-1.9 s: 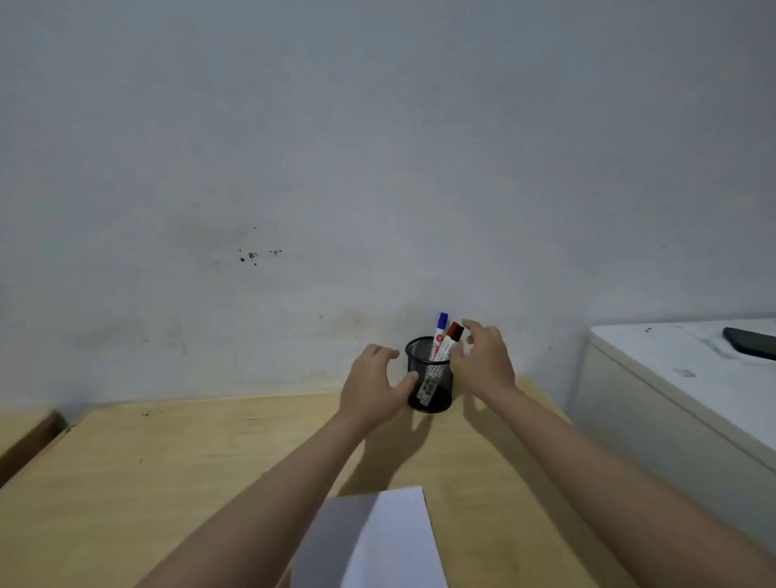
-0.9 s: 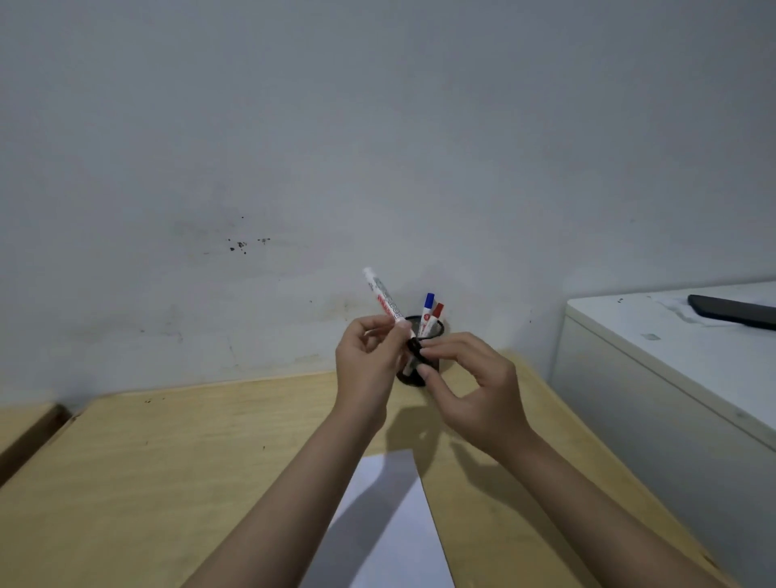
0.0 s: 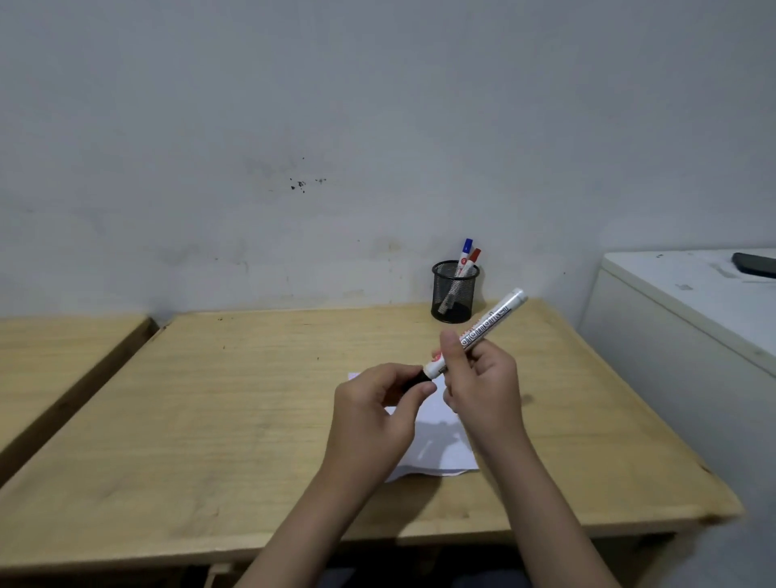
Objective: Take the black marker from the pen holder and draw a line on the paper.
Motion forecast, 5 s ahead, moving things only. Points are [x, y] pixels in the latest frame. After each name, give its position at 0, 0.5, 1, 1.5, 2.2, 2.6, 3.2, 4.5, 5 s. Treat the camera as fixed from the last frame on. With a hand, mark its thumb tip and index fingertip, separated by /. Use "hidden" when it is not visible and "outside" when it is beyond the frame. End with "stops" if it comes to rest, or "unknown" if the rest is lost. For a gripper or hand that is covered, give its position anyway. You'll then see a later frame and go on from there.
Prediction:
black marker: [474, 336] [532, 288] [476, 315] [408, 338] [389, 359] [385, 360] [418, 347] [472, 275] [429, 295]
black marker cap: [415, 381] [363, 358] [361, 354] [360, 356] [360, 356] [360, 356] [360, 356] [402, 283] [409, 285]
left hand: [428, 384]/[427, 369] [371, 362]/[376, 352] [363, 363]/[363, 342] [365, 400]/[354, 371] [357, 395]/[350, 378] [356, 394]/[351, 377] [360, 378]/[356, 336] [399, 286]/[399, 279] [408, 277]/[403, 271]
right hand: [445, 328]/[435, 361] [516, 275]/[494, 300] [449, 311]/[444, 335] [368, 331]/[382, 341] [360, 359]/[375, 364] [357, 360]/[372, 365] [389, 328]/[401, 343] [413, 255]/[438, 276] [415, 298]/[415, 280]

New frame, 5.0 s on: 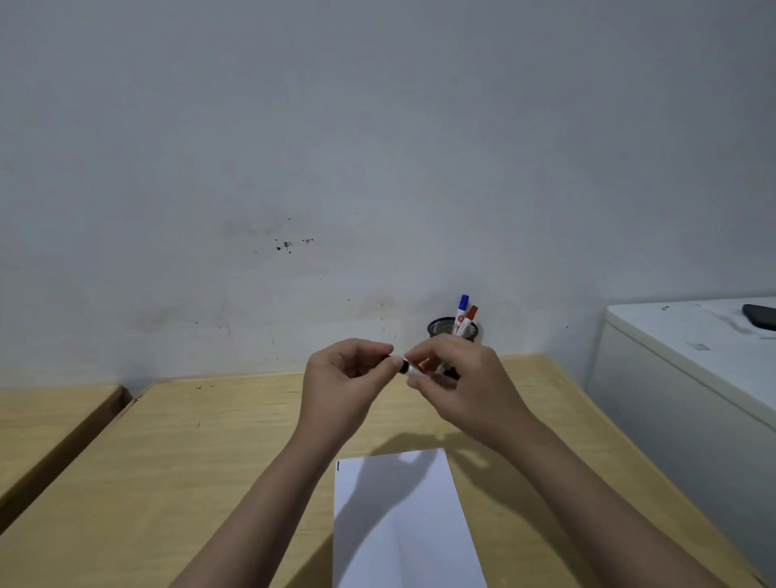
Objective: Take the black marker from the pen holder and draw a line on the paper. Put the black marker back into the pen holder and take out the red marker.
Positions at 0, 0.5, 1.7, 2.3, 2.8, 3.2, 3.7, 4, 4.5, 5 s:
black marker: [424, 375] [483, 294] [459, 337] stops
red marker: [463, 329] hidden [456, 307] [417, 337] [424, 360] [437, 358] [470, 370] [466, 378] [394, 414] [386, 440]
black marker cap: [401, 366] [510, 259] hidden [471, 312] stops
red marker cap: [472, 312] hidden [476, 291] [376, 387] [371, 405] [380, 402] [357, 432] stops
left hand: [400, 357]/[394, 349] [449, 324]/[435, 313] [439, 309]/[440, 308] [401, 356]/[391, 337] [382, 418]/[376, 414] [379, 406]/[385, 421] [351, 422]/[353, 421] [365, 438]/[360, 432] [351, 496]/[343, 458] [348, 495]/[341, 465]
right hand: [409, 380]/[408, 360] [499, 268]/[514, 251] [466, 291]/[472, 289] [431, 336]/[434, 341] [400, 353]/[400, 374] [409, 354]/[410, 375] [444, 364]/[444, 380] [431, 375]/[440, 389] [354, 401]/[371, 412] [353, 434]/[369, 444]

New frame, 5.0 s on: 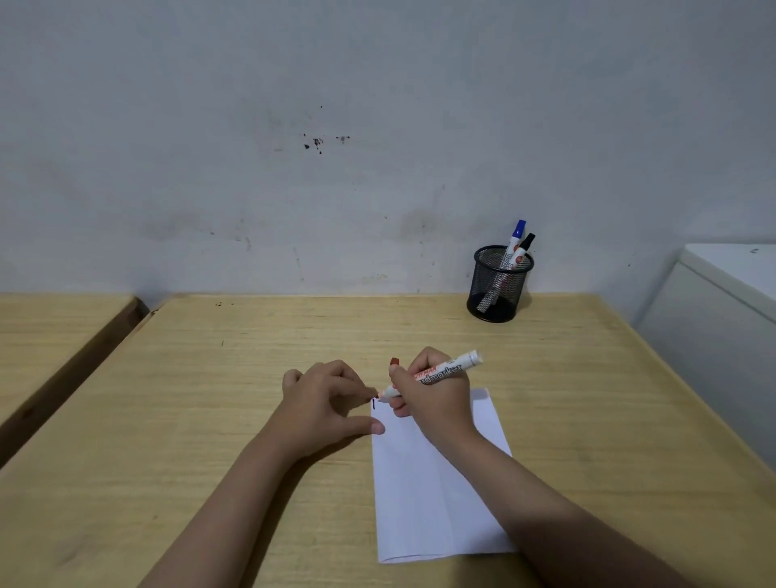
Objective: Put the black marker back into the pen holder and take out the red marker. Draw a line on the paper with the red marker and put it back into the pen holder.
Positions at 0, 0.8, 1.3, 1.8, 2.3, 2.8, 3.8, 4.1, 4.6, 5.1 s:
red marker: [429, 376] [424, 377] [441, 372] [491, 347] [561, 334] [606, 341] [606, 206] [543, 242] [527, 258] [513, 272]
blue marker: [507, 257] [507, 257] [507, 257] [507, 257] [507, 257] [507, 257] [507, 257] [507, 257] [508, 253] [528, 229]
red marker cap: [394, 363] [394, 363] [394, 363] [419, 350] [453, 333] [497, 341] [648, 164] [558, 215] hidden hidden
blue marker cap: [519, 228] [519, 228] [519, 228] [519, 228] [519, 228] [519, 228] [519, 228] [519, 228] [517, 227] [543, 201]
left hand: [391, 431]/[380, 398] [388, 430]/[378, 406] [389, 434]/[379, 403] [406, 372]/[416, 364] [448, 337]/[449, 327] [498, 346]/[496, 337] [522, 247]/[504, 233] [510, 257]/[488, 254] [509, 261]/[490, 259] [504, 232]/[501, 230]
right hand: [393, 368]/[412, 379] [390, 374]/[406, 384] [406, 362]/[420, 376] [453, 321]/[470, 341] [498, 302]/[522, 326] [520, 305]/[558, 333] [630, 175]/[653, 154] [549, 221]/[557, 208] [517, 223]/[521, 221] [545, 205]/[541, 195]

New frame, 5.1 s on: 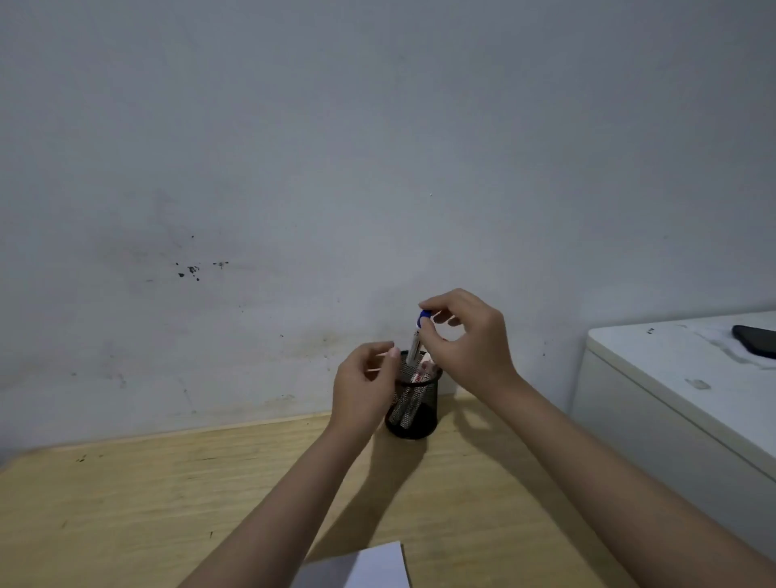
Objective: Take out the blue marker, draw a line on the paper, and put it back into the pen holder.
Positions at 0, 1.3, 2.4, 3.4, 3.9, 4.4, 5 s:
blue marker: [415, 347] [394, 435] [420, 489] [321, 544] [322, 543] [383, 500] [420, 505]
blue marker cap: [424, 318] [304, 533] [275, 532] [275, 532] [275, 532] [280, 521] [328, 519]
left hand: [395, 349]/[396, 344] [295, 522]/[310, 546] [260, 530]/[263, 505] outside/[255, 583] outside/[253, 584] [283, 533]/[298, 503] [317, 533]/[319, 516]
right hand: [429, 320]/[423, 310] [354, 430]/[350, 471] [357, 475]/[378, 493] [276, 552]/[292, 570] [278, 561]/[296, 568] [337, 478]/[357, 507] [360, 474]/[387, 514]

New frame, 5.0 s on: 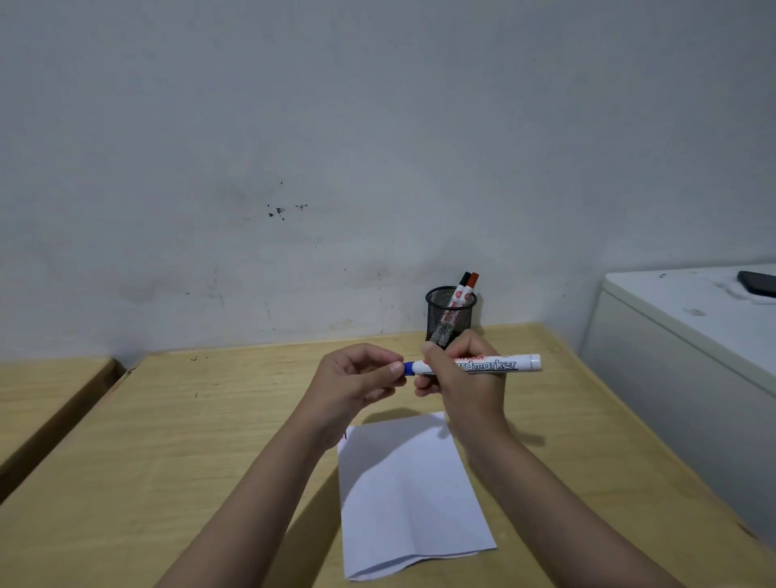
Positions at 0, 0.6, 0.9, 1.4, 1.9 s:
blue marker: [468, 365] [449, 348] [438, 356] [502, 266] [468, 301]
blue marker cap: [406, 369] [397, 350] [400, 345] [525, 229] [479, 280]
left hand: [402, 371]/[401, 365] [394, 350]/[394, 347] [403, 341]/[397, 338] [443, 299]/[432, 301] [454, 301]/[439, 295]
right hand: [427, 343]/[448, 362] [411, 338]/[419, 365] [418, 360]/[421, 344] [519, 242]/[527, 218] [474, 289]/[479, 272]

